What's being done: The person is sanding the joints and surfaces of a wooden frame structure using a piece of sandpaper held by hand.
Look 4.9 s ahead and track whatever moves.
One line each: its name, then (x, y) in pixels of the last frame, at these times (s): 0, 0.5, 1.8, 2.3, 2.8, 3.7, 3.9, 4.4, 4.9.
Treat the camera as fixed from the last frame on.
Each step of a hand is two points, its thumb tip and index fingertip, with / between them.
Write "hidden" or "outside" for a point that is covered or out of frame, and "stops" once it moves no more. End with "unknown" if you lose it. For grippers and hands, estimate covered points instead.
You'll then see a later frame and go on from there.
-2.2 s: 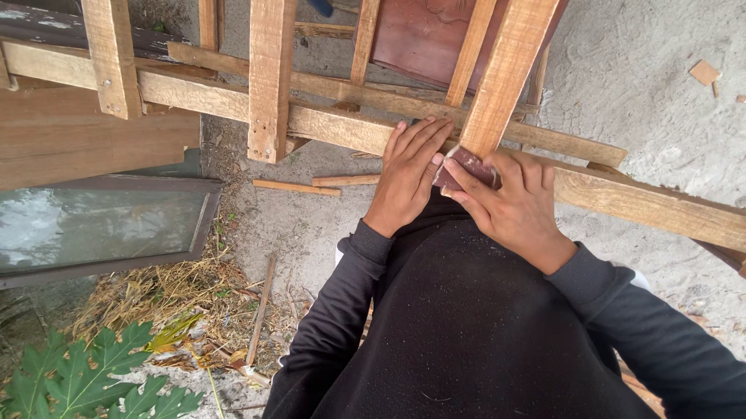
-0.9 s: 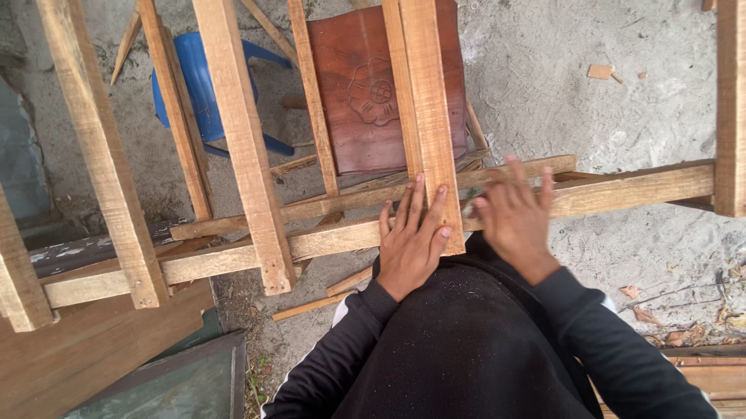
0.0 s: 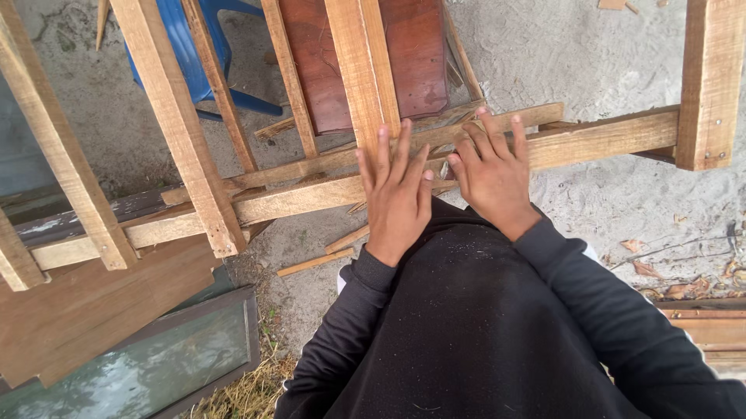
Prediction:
small piece of reddish-brown sandpaper: (449, 170) (529, 149) (637, 102) (646, 42) (645, 19) (414, 90) (371, 104) (307, 169) (303, 149)
left hand: (429, 172)/(426, 146) (516, 142)/(506, 120) (527, 141)/(513, 119) (628, 69)/(604, 69) (617, 57)/(598, 54) (490, 93)/(461, 106) (411, 141)/(390, 157) (330, 219)/(333, 221) (334, 216)/(342, 216)
right hand: (472, 153)/(481, 141) (542, 136)/(547, 125) (642, 106)/(648, 92) (673, 77)/(647, 57) (648, 31)/(641, 18) (474, 81)/(466, 78) (380, 104)/(376, 105) (307, 171)/(309, 170) (306, 156)/(308, 154)

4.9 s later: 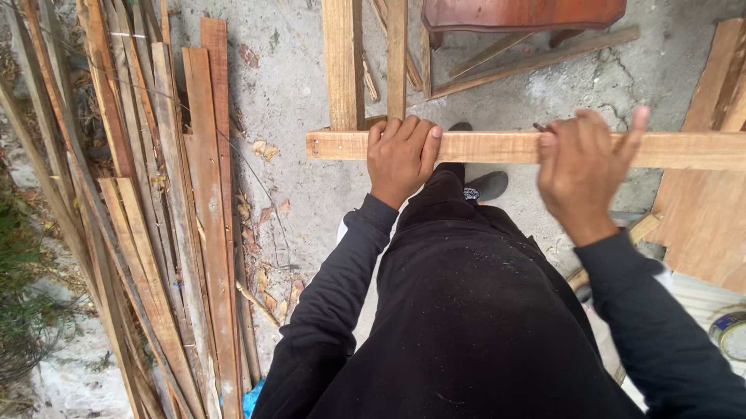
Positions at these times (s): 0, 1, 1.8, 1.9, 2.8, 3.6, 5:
small piece of reddish-brown sandpaper: (543, 128) (577, 243) (455, 159) (473, 146) (475, 175) (492, 222) (431, 255)
left hand: (434, 127)/(429, 133) (491, 218)/(494, 193) (380, 153)/(381, 141) (374, 162)/(372, 146) (413, 168)/(414, 149) (405, 195)/(405, 181) (416, 262)/(421, 238)
right hand: (530, 128)/(532, 129) (563, 242)/(575, 242) (450, 166)/(466, 158) (462, 154)/(472, 148) (464, 185)/(470, 169) (483, 240)/(486, 213) (421, 293)/(438, 256)

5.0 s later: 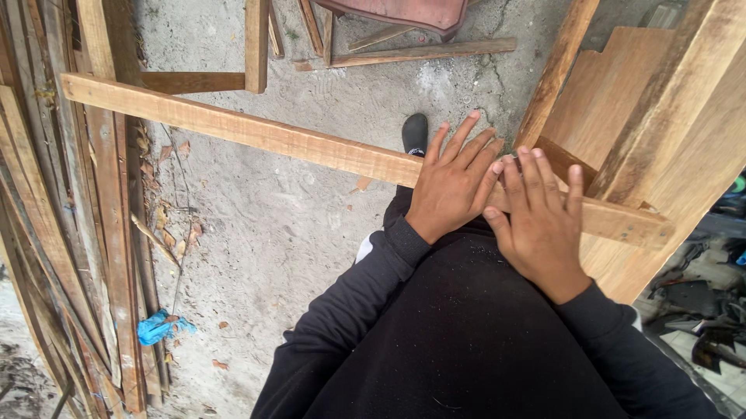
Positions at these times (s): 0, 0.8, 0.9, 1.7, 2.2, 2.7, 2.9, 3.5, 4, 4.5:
small piece of reddish-brown sandpaper: (508, 163) (423, 79) (412, 69) (417, 99) (459, 103) (458, 123) (449, 115) (446, 186) (444, 253) hidden
left hand: (495, 169)/(496, 143) (377, 76)/(371, 51) (378, 81)/(374, 53) (343, 67)/(342, 27) (365, 69)/(367, 28) (400, 87)/(408, 43) (411, 74)/(423, 23) (468, 139)/(504, 96) (413, 220)/(455, 205) (437, 198)/(481, 193)
right hand: (498, 208)/(515, 165) (396, 126)/(403, 72) (401, 123)/(407, 69) (400, 149)/(412, 99) (408, 139)/(445, 84) (428, 157)/(459, 107) (443, 163)/(468, 112) (536, 171)/(535, 175) (415, 272)/(457, 265) (422, 261)/(435, 272)

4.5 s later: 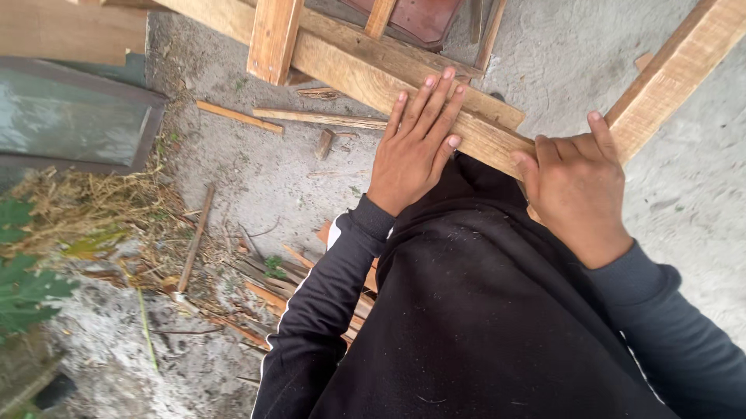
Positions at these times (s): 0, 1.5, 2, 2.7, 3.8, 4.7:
small piece of reddish-brown sandpaper: hidden (503, 152) (496, 149) (512, 153) (461, 124) (503, 143)
left hand: (458, 137)/(459, 89) (456, 117)/(455, 97) (456, 115)/(453, 94) (452, 101)/(449, 86) (448, 98)/(447, 82) (443, 101)/(444, 83)
right hand: (528, 158)/(545, 143) (514, 153)/(508, 159) (502, 150)/(496, 160) (520, 161)/(515, 156) (484, 138)/(476, 141) (512, 147)/(495, 152)

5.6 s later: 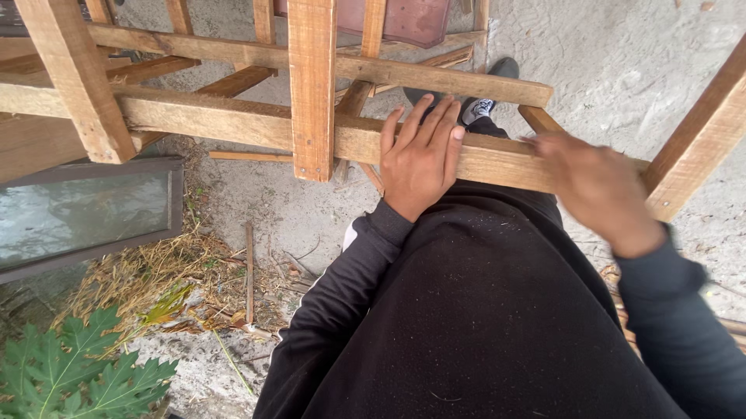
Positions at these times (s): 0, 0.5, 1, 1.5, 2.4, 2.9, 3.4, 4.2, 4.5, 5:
small piece of reddish-brown sandpaper: (530, 143) (514, 141) (492, 139) (512, 133) (485, 129) (443, 122) (442, 116) (532, 129) (563, 135) hidden
left hand: (454, 127)/(450, 101) (458, 125)/(452, 102) (459, 129)/(455, 96) (439, 116)/(420, 78) (432, 126)/(412, 88) (432, 127)/(413, 90) (434, 129)/(413, 91) (440, 123)/(421, 85) (446, 125)/(431, 83) (450, 117)/(443, 85)
right hand: (530, 144)/(523, 146) (485, 140)/(483, 142) (511, 155)/(501, 141) (507, 142)/(503, 128) (484, 134)/(472, 116) (459, 138)/(441, 112) (468, 134)/(451, 116) (531, 144)/(522, 117) (577, 153)/(550, 118) (562, 161)/(538, 128)

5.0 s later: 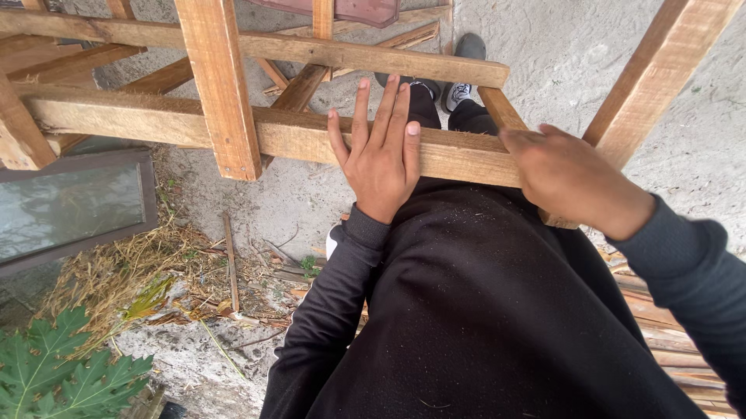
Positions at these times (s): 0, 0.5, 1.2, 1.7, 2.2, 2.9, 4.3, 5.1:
small piece of reddish-brown sandpaper: hidden hidden (492, 129) (494, 146) (472, 129) (465, 136) (478, 141) (519, 136)
left hand: (412, 121)/(404, 86) (486, 174)/(469, 118) (460, 134)/(452, 114) (460, 129)/(451, 108) (457, 128)/(447, 105) (456, 129)/(446, 109) (419, 123)/(414, 100) (420, 117)/(416, 96)
right hand: (526, 161)/(503, 127) (548, 166)/(530, 137) (542, 163)/(512, 143) (525, 162)/(491, 133) (501, 155)/(466, 127) (499, 167)/(463, 135) (471, 160)/(456, 135) (523, 156)/(484, 126)

